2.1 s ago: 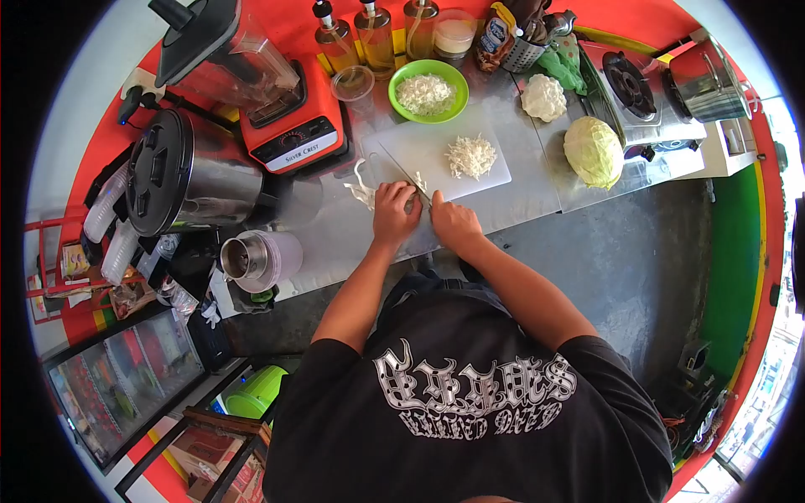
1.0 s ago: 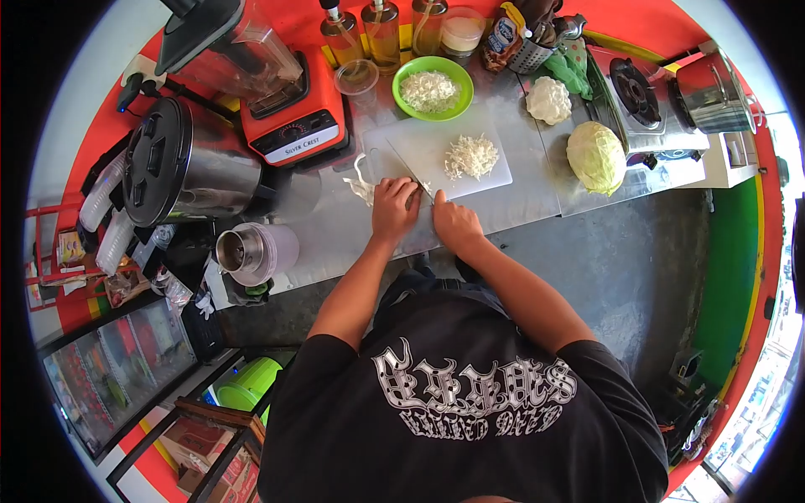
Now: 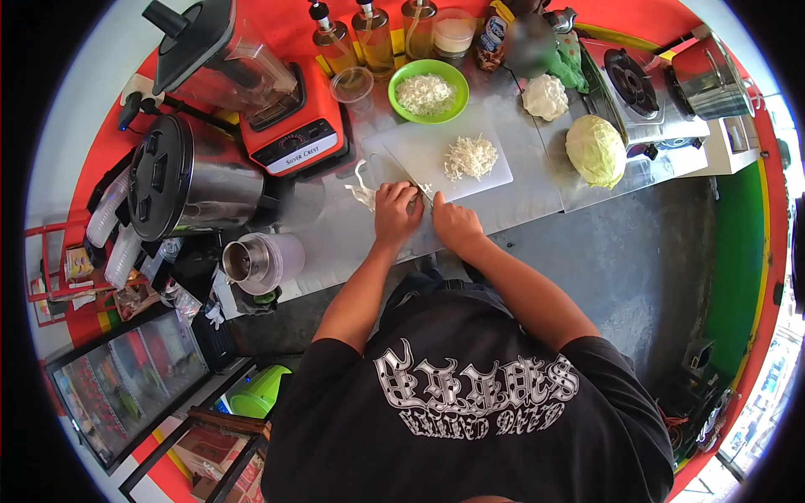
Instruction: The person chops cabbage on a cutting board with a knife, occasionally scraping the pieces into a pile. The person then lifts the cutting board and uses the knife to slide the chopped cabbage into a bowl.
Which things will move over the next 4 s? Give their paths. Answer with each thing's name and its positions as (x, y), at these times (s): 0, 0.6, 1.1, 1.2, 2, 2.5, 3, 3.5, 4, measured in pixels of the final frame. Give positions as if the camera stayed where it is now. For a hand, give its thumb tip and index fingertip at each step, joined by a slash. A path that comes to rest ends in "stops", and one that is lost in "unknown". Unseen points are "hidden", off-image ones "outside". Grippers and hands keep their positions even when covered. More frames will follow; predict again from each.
kitchen knife: (415, 182) (458, 184) (430, 192) (429, 193) (421, 185) (423, 188) (456, 183) (430, 193) (431, 194)
right hand: (443, 210)/(445, 204) (471, 211)/(482, 204) (445, 220)/(457, 213) (443, 222)/(456, 216) (445, 214)/(448, 212) (445, 214)/(449, 211) (467, 209)/(479, 204) (444, 221)/(456, 216) (444, 222)/(455, 218)

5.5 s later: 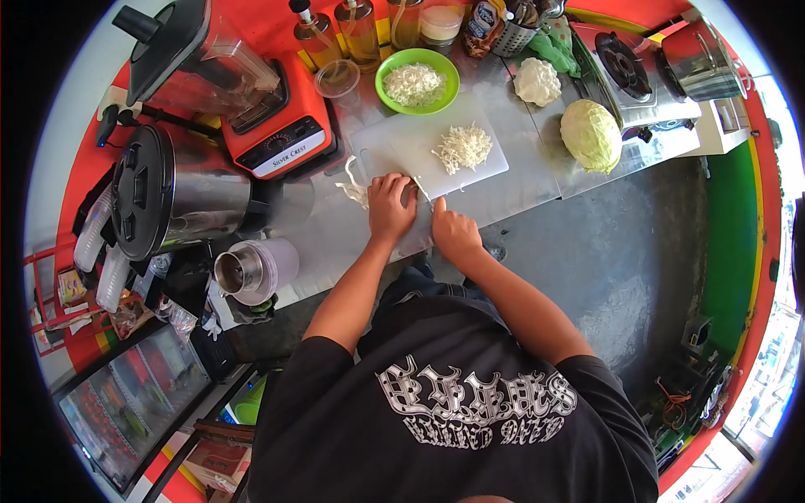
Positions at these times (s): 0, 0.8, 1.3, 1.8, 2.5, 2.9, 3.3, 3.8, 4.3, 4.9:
kitchen knife: (420, 187) (420, 186) (417, 188) (417, 186) (414, 180) (413, 182) (413, 185) (425, 179) (452, 171) (473, 168)
left hand: (415, 187)/(410, 177) (414, 189)/(409, 182) (412, 186)/(408, 181) (410, 188)/(407, 185) (410, 187)/(407, 183) (409, 187)/(406, 183) (408, 186)/(404, 183) (401, 182)/(400, 180) (391, 182)/(389, 176) (442, 191)/(452, 183)
right hand: (440, 213)/(445, 212) (443, 213)/(445, 209) (438, 215)/(440, 212) (438, 214)/(440, 208) (431, 206)/(441, 201) (432, 208)/(439, 203) (428, 212)/(437, 209) (443, 206)/(455, 199) (469, 198)/(478, 190) (493, 191)/(498, 183)

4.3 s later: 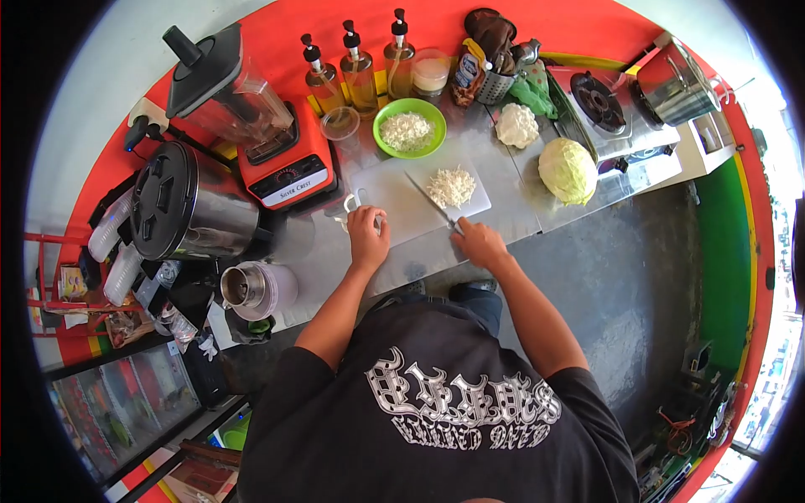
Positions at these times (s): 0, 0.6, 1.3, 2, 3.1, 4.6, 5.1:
kitchen knife: (439, 209) (458, 206) (453, 228) (445, 223) (441, 223) stops
long pale cabbage strips: (345, 219) (345, 219) (345, 219) (363, 231) (353, 224) (357, 228) (357, 228)
thin cabbage strip: hidden hidden hidden hidden (409, 222) (432, 229) (432, 227)
left hand: (384, 218)/(382, 212) (430, 226)/(438, 218) (399, 212)/(402, 201) (351, 222)/(352, 214) (404, 224)/(402, 211) (417, 233)/(423, 222) (416, 234)/(423, 222)
right hand: (455, 232)/(463, 226) (476, 226)/(480, 219) (473, 246)/(478, 239) (462, 246)/(470, 238) (455, 244)/(462, 239) (450, 246)/(460, 244) (444, 240)/(455, 238)

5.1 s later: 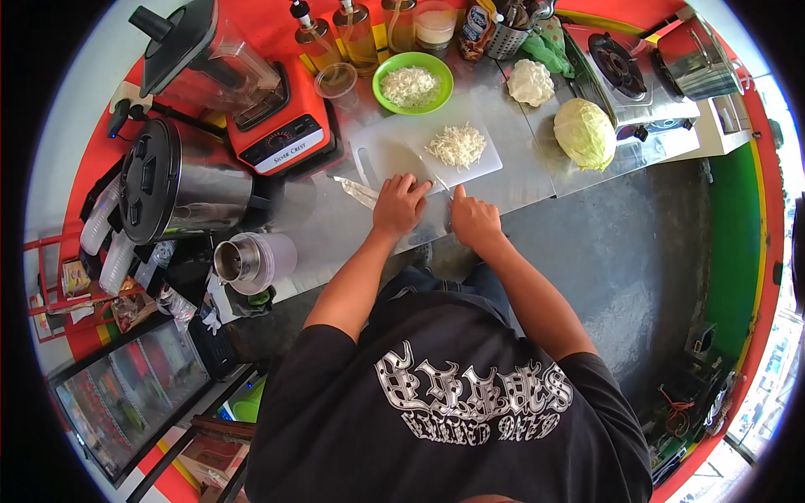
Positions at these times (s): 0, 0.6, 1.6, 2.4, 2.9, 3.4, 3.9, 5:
kitchen knife: (441, 182) (438, 182) (432, 176) (427, 175) (426, 177) (424, 173) (421, 172) (424, 180)
right hand: (452, 202)/(463, 200) (452, 206)/(463, 201) (444, 197)/(455, 189) (442, 200)/(453, 194) (445, 201)/(455, 197) (442, 197)/(452, 190) (436, 195)/(448, 190) (439, 206)/(448, 202)

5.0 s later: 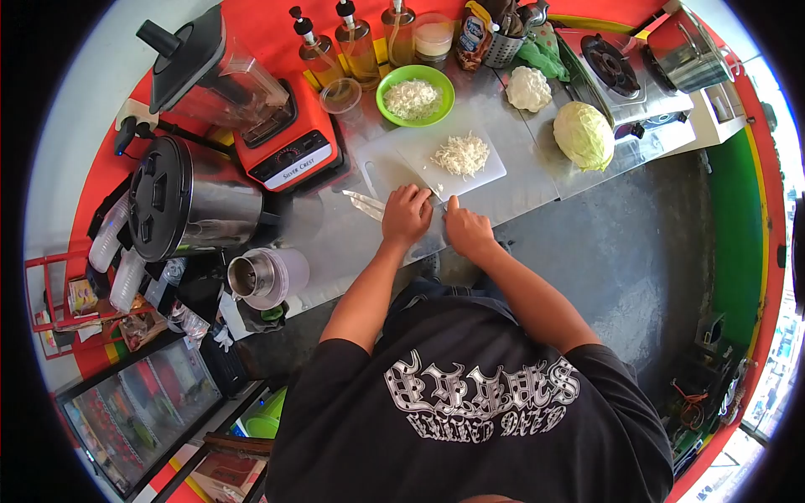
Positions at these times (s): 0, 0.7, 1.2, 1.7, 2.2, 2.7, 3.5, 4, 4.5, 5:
kitchen knife: (431, 190) (428, 186) (429, 191) (430, 194) (428, 191) (422, 186) (421, 186) (417, 183) (419, 186) (448, 177)
right hand: (447, 215)/(456, 210) (444, 209)/(454, 203) (447, 215)/(454, 208) (447, 219)/(455, 211) (440, 214)/(452, 208) (437, 209)/(448, 201) (439, 210)/(449, 203) (436, 207)/(446, 199) (436, 212)/(445, 203) (465, 197)/(473, 188)

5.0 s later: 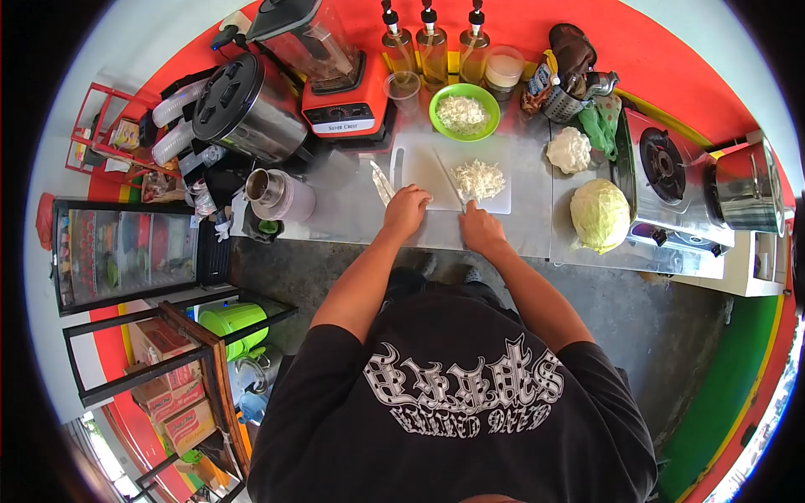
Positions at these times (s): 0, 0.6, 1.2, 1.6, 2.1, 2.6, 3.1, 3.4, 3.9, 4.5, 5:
kitchen knife: (455, 191) (441, 190) (439, 193) (437, 189) (435, 185) (434, 184) (433, 184) stops
right hand: (461, 214)/(472, 211) (448, 213)/(460, 210) (448, 214)/(456, 210) (449, 213)/(454, 208) (442, 207)/(453, 204) (443, 206)/(453, 202) (444, 207)/(453, 202) (444, 211)/(452, 208) (443, 210)/(450, 205) (438, 213)/(450, 209) (437, 214)/(448, 209)

